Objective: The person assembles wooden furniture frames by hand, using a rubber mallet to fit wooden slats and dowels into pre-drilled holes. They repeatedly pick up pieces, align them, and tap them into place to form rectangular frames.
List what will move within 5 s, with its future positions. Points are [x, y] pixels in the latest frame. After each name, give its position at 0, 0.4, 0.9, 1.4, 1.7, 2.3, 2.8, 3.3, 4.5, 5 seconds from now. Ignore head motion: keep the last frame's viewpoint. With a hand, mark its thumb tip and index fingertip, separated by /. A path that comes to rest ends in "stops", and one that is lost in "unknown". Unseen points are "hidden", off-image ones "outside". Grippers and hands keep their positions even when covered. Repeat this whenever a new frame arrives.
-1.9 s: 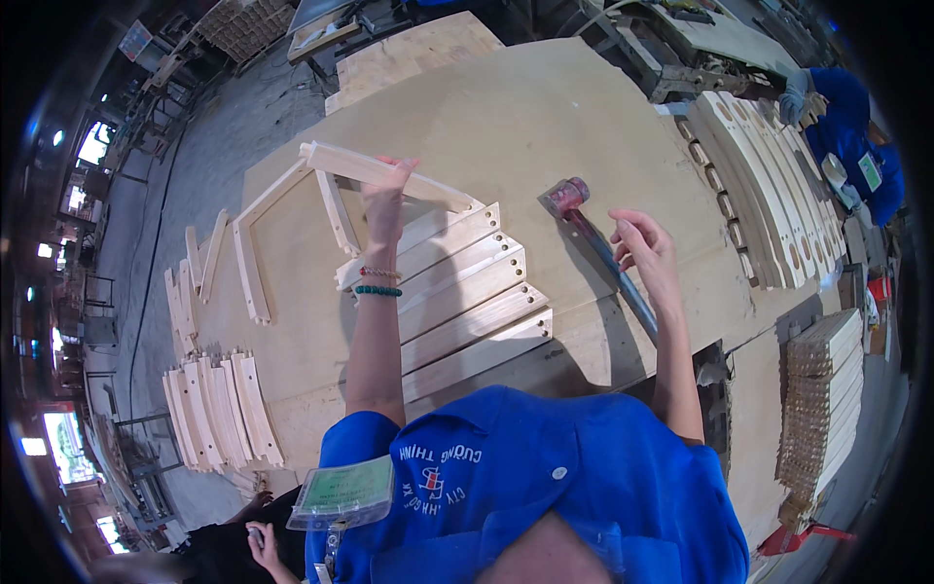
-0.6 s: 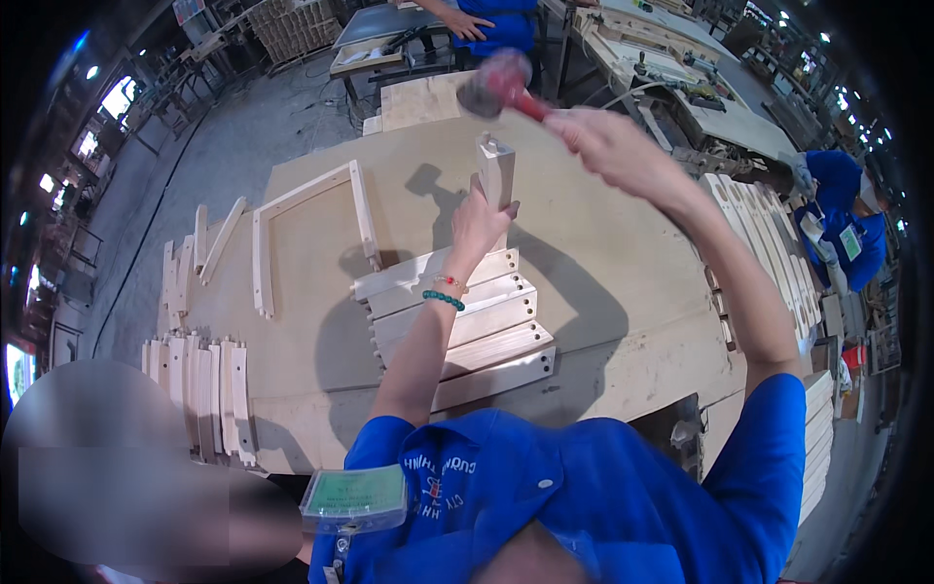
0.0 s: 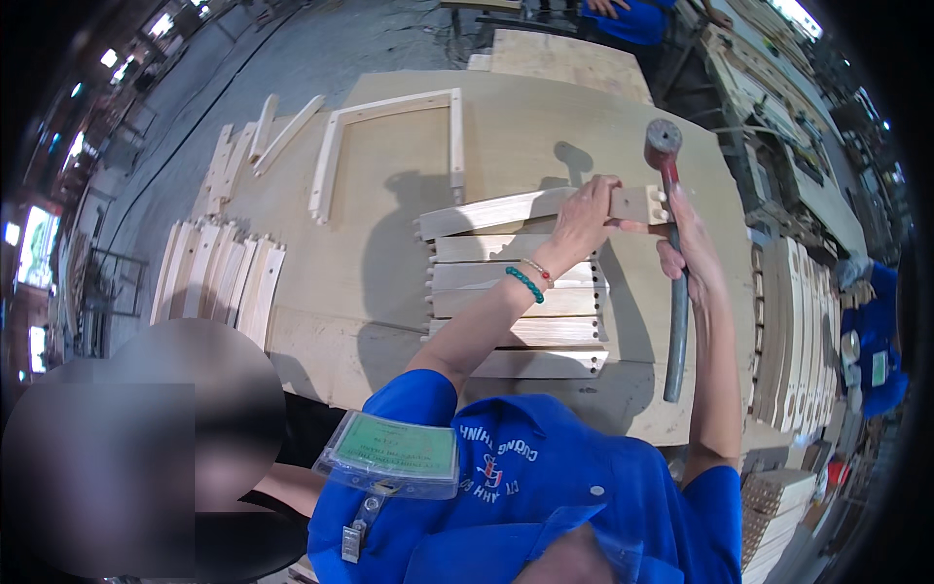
red-headed rubber mallet: [673, 204] [677, 205] [707, 351] [713, 382] [707, 382] [695, 365] [766, 228] [781, 188] [676, 347] [670, 360]
wooden crossbar slat with dowel ends: [636, 206] [617, 201] [575, 152] [589, 193] [605, 207] [635, 214] [633, 223] [610, 225] [385, 95] [390, 90]
wooden side rail with drilled holes: [496, 213] [491, 201] [444, 112] [466, 158] [476, 180] [542, 171] [544, 162] [517, 159] [324, 126] [325, 161]
wooden side rail with drilled holes: [499, 248] [499, 248] [499, 248] [499, 248] [499, 248] [499, 248] [499, 248] [500, 248] [467, 136] [463, 131]
left hand: [623, 224]/[613, 176] [526, 205]/[513, 180] [448, 126]/[447, 108] [479, 161]/[474, 139] [495, 179]/[499, 146] [540, 182]/[545, 145] [561, 168]/[577, 136] [554, 160]/[567, 132] [341, 124]/[328, 132] [279, 280]/[269, 275]
right hand: [679, 187]/[664, 206] [685, 185]/[664, 205] [707, 350]/[695, 347] [710, 388]/[697, 384] [702, 391]/[693, 384] [692, 368]/[680, 363] [757, 217]/[760, 243] [758, 187]/[755, 211] [681, 352]/[672, 371] [672, 363]/[663, 383]

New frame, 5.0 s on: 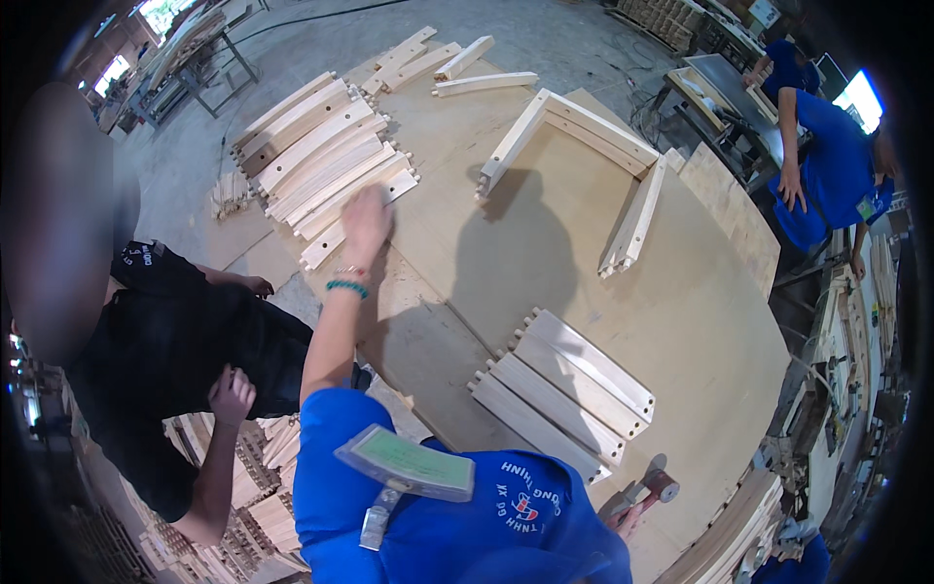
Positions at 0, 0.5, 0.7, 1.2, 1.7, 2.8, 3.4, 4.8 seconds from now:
red-headed rubber mallet: [642, 505] [667, 488] [673, 473] [662, 478] [662, 478] [662, 478] [662, 478] [745, 472]
wooden crossbar slat with dowel ends: [358, 219] [398, 226] [472, 298] [557, 496] [654, 487] [662, 386] [691, 398] [707, 422]
left hand: [387, 202]/[382, 189] [413, 224]/[409, 208] [485, 246]/[501, 264] [579, 504]/[590, 476] [629, 500]/[651, 458] [654, 365]/[651, 330] [675, 397]/[672, 373] [684, 424]/[695, 385]
right hand: [641, 508]/[623, 518] [661, 484]/[663, 488] [674, 469]/[688, 464] [595, 464]/[615, 449] [602, 481]/[632, 467] [585, 466]/[603, 451] [660, 514]/[668, 506] [731, 486]/[725, 485]

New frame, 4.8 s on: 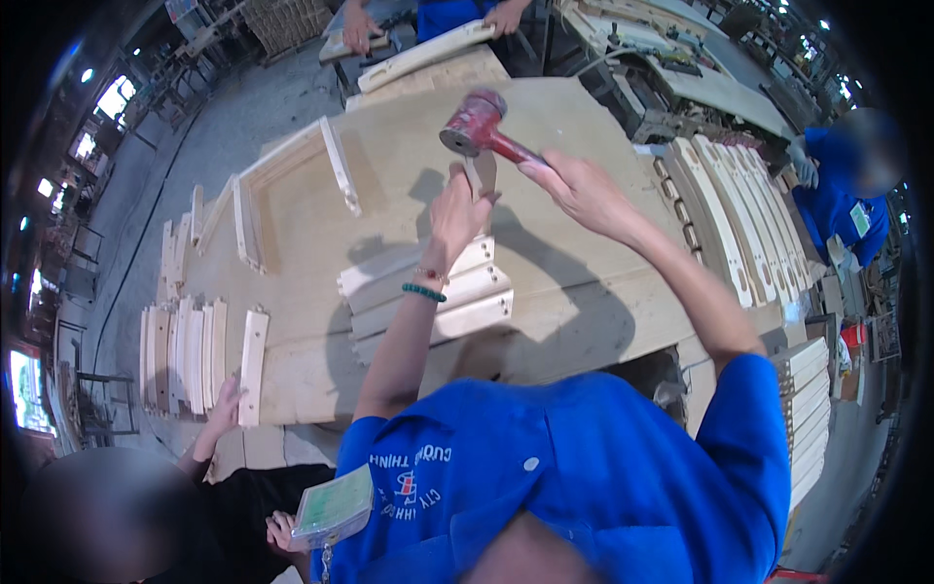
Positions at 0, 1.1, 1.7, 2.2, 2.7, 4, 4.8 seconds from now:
red-headed rubber mallet: [525, 156] [627, 257] [632, 272] [784, 143] [717, 113] [580, 293] [609, 317]
wooden crossbar slat with dowel ends: [476, 182] [426, 209] [440, 208] [489, 206] [478, 216] [278, 157] [282, 150]
wooden side rail with drilled holes: [391, 266] [330, 204] [325, 220] [375, 181] [364, 192] [240, 219] [240, 224]
wooden side rail with drilled holes: [401, 285] [401, 285] [401, 285] [401, 285] [410, 282] [342, 180] [339, 165]
left hand: [494, 206]/[463, 182] [332, 229]/[328, 205] [338, 232]/[338, 197] [384, 190]/[394, 162] [383, 190]/[391, 172] [248, 205]/[232, 206] [459, 328]/[450, 273]
right hand: [528, 176]/[547, 183] [623, 260]/[615, 268] [625, 280]/[617, 282] unknown

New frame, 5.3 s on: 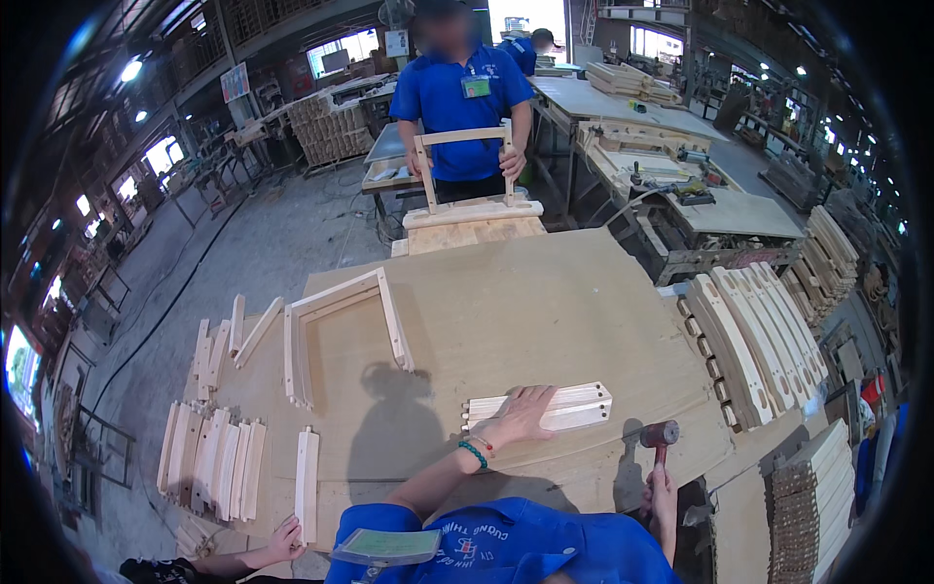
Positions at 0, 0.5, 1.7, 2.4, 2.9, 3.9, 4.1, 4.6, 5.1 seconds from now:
red-headed rubber mallet: [660, 464] [666, 423] [670, 410] [671, 418] [659, 419] [658, 420] [655, 420] [712, 353] [706, 321]
wooden crossbar slat with dowel ends: [306, 486] [306, 486] [304, 465] [401, 412] [555, 345] [577, 340] [582, 342] [616, 344] [618, 343]
left hand: [553, 433]/[553, 386] [382, 437]/[362, 419] [317, 484]/[293, 477] [420, 405]/[416, 396] [583, 349]/[567, 337] [601, 356]/[586, 344] [603, 360]/[591, 350] [623, 375]/[604, 350] [624, 377]/[608, 352]
right hand: [660, 465]/[650, 482] [662, 427]/[670, 430] [663, 412]/[673, 411] [665, 428]/[673, 421] [655, 425]/[664, 426] [653, 426]/[662, 428] [651, 425]/[660, 425] [717, 355]/[700, 360] [707, 328]/[707, 330]

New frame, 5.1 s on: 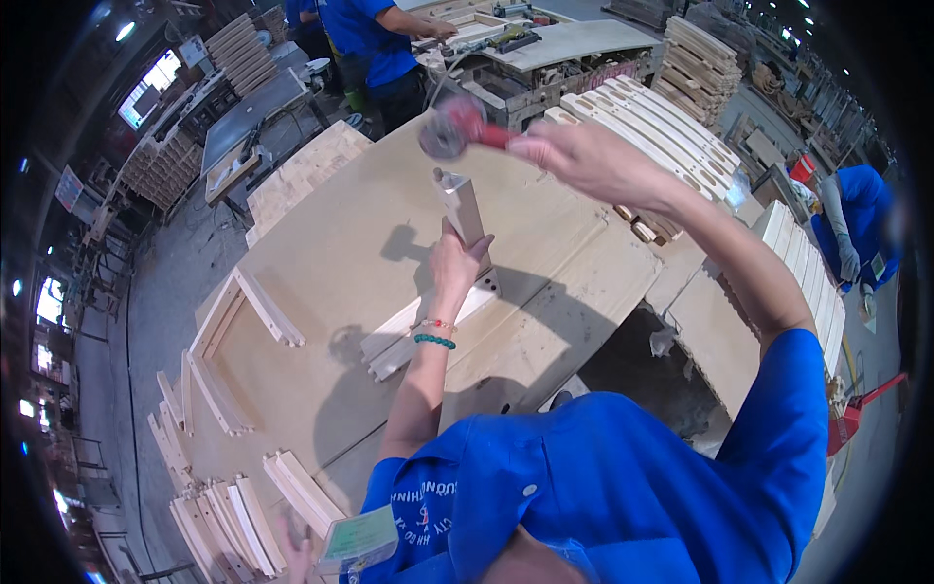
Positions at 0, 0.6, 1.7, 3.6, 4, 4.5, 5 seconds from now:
red-headed rubber mallet: [518, 143] [530, 179] [654, 272] [633, 128] [587, 214] [538, 298] [506, 303]
wooden crossbar slat with dowel ends: [463, 212] [452, 194] [393, 254] [483, 239] [363, 166] [195, 308] [215, 303]
wooden side rail with drilled holes: [409, 317] [396, 308] [312, 269] [369, 248] [236, 249] [188, 393] [207, 397]
wooden side rail with drilled holes: [430, 331] [430, 331] [430, 331] [421, 324] [426, 293] [266, 298] [291, 299]
left hand: [490, 241]/[460, 225] [468, 232]/[435, 213] [330, 298]/[319, 273] [394, 237]/[403, 201] [251, 238]/[234, 225] [180, 368]/[183, 378] [187, 363]/[195, 378]
right hand: [518, 150]/[532, 152] [515, 142]/[521, 175] [645, 264]/[646, 284] [560, 110]/[567, 116] [591, 190]/[591, 218] [548, 288]/[558, 316] [513, 294]/[530, 320]

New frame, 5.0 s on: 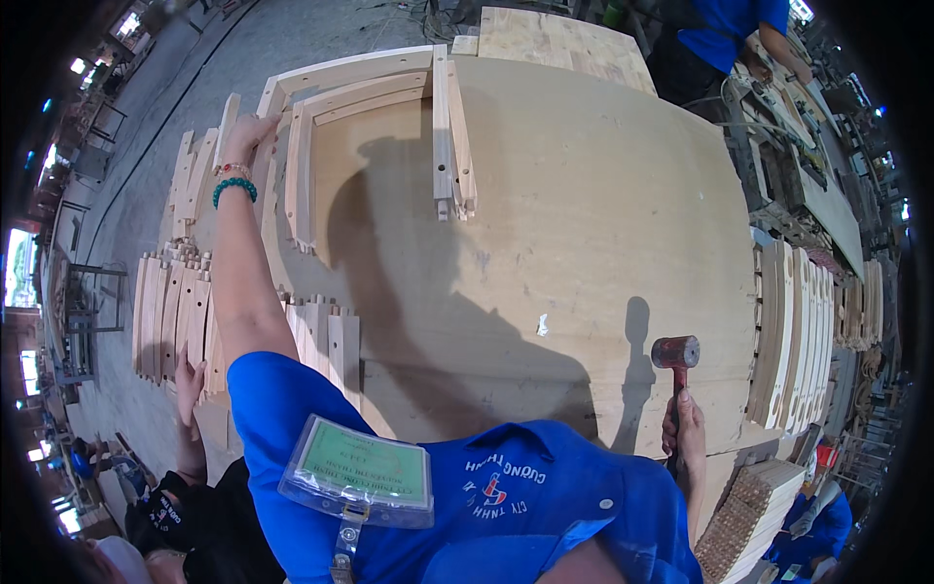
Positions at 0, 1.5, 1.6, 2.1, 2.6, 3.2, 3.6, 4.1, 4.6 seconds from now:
red-headed rubber mallet: [680, 391] [723, 366] stops
wooden crossbar slat with dowel ends: [353, 67] [373, 64] [380, 59] stops
curved wooden board with oval recesses: hidden [791, 340] [791, 340] [791, 340] [791, 340] [804, 358] [797, 388] [741, 304] [699, 239]
curved wooden board with oval recesses: hidden [796, 338] [796, 338] [796, 338] [796, 345] [816, 358] [813, 388] [750, 265] [711, 203]
left hand: [277, 111]/[271, 133] [540, 133]/[521, 71] [586, 186]/[582, 146] [682, 336]/[666, 347] [736, 374]/[731, 370] [790, 354]/[776, 366] [794, 379]/[791, 395] [707, 266]/[723, 252] [729, 291]/[720, 277]
right hand: [687, 388]/[673, 412] [718, 356]/[723, 360] [718, 357]/[723, 360] [779, 420]/[779, 421] [789, 412]/[788, 419] [784, 408]/[788, 414] [772, 465]/[784, 465] [766, 315]/[779, 295] [691, 218]/[697, 205]

